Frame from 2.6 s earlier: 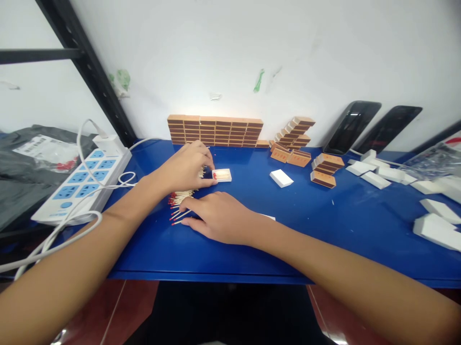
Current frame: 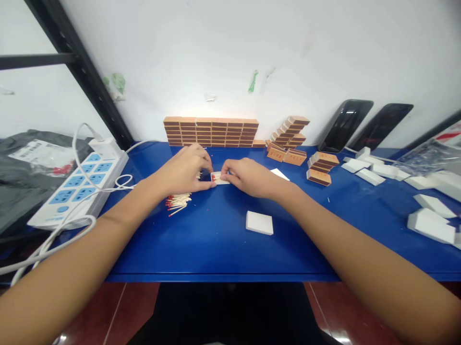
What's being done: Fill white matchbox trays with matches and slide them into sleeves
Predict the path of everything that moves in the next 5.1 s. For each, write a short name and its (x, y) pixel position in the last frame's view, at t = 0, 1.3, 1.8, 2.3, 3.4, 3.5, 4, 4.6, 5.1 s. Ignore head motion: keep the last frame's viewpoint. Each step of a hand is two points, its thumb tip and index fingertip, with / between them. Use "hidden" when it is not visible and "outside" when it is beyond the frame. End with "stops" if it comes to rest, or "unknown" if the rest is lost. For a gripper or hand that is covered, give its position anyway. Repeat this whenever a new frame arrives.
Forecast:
small bunch of red-tipped matches: hidden hidden (178, 209) (178, 215) (205, 182) (212, 177) (219, 174) stops
right hand: (224, 175)/(225, 178) (186, 213)/(184, 214) (184, 212)/(185, 213) (184, 214)/(186, 215) (211, 182)/(211, 184) (218, 174)/(217, 177) (225, 171)/(225, 173) (219, 177)/(217, 176) (225, 173)/(223, 176)

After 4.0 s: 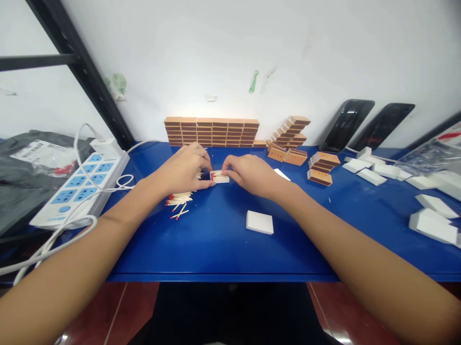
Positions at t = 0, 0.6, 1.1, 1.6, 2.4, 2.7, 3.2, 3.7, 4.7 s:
small bunch of red-tipped matches: (179, 213) (179, 213) (179, 213) (179, 213) (179, 213) (179, 213) (179, 213) (181, 218) (180, 223)
right hand: (226, 171)/(226, 173) (220, 177)/(218, 176) (226, 173)/(223, 176) (225, 176)/(229, 180) (193, 214)/(186, 209) (188, 220)/(180, 216) (187, 219)/(177, 211) (187, 219)/(187, 213) (188, 221)/(190, 222)

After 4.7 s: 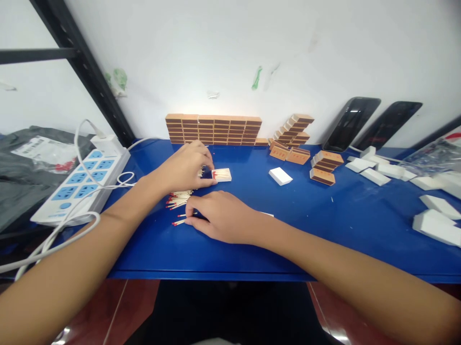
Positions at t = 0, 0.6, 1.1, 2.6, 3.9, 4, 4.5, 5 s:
small bunch of red-tipped matches: (181, 220) (184, 217) (185, 219) (222, 174) hidden hidden hidden hidden
right hand: (189, 219)/(191, 220) (189, 216)/(194, 215) (189, 215)/(196, 214) (227, 172)/(228, 175) (191, 206)/(190, 207) (190, 206)/(191, 207) (190, 207)/(192, 209) (195, 205)/(200, 205)

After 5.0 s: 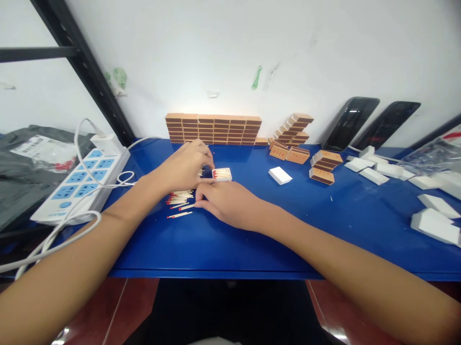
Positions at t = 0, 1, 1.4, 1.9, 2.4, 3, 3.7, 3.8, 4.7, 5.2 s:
small bunch of red-tipped matches: (186, 209) (182, 220) (208, 186) (222, 169) (223, 175) hidden hidden hidden hidden hidden
small bunch of red-tipped matches: hidden hidden hidden hidden hidden (178, 210) (177, 222) (180, 222) (224, 174) (224, 177)
right hand: (196, 204)/(200, 204) (188, 216)/(196, 213) (218, 184)/(222, 181) (231, 166)/(233, 165) (228, 169)/(231, 170) (184, 218)/(183, 208) (183, 217)/(187, 218) (185, 216)/(189, 217) (234, 172)/(235, 174) (228, 173)/(230, 175)

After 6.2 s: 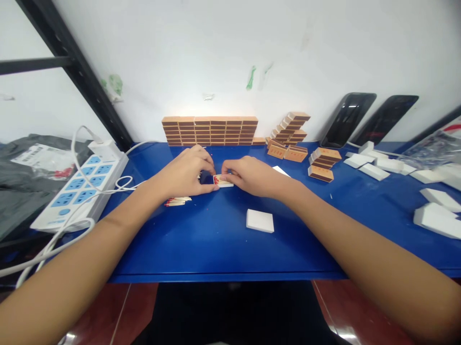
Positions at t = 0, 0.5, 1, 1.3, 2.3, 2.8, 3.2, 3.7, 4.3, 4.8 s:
small bunch of red-tipped matches: hidden hidden hidden hidden hidden (176, 204) (178, 219) (202, 190) (220, 176) (220, 177)
right hand: (222, 176)/(226, 181) (221, 177)/(228, 181) (225, 175)/(231, 179) (223, 177)/(226, 182) (192, 209)/(191, 211) (182, 214)/(174, 210) (178, 216)/(184, 216) (207, 191)/(210, 186) (222, 175)/(226, 174) (225, 172)/(225, 174)

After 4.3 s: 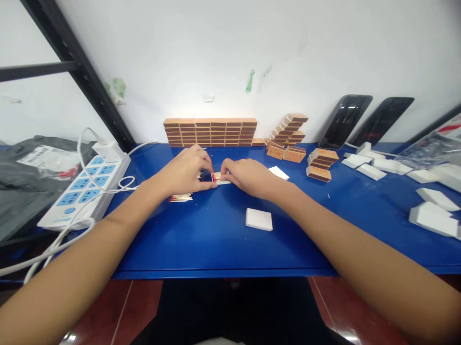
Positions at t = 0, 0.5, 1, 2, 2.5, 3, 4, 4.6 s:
right hand: (222, 176)/(226, 175) (225, 173)/(225, 175) (221, 175)/(225, 175) (187, 210)/(180, 206) (187, 210)/(181, 206) (186, 210)/(181, 208) (184, 215)/(187, 210) (184, 215)/(192, 208)

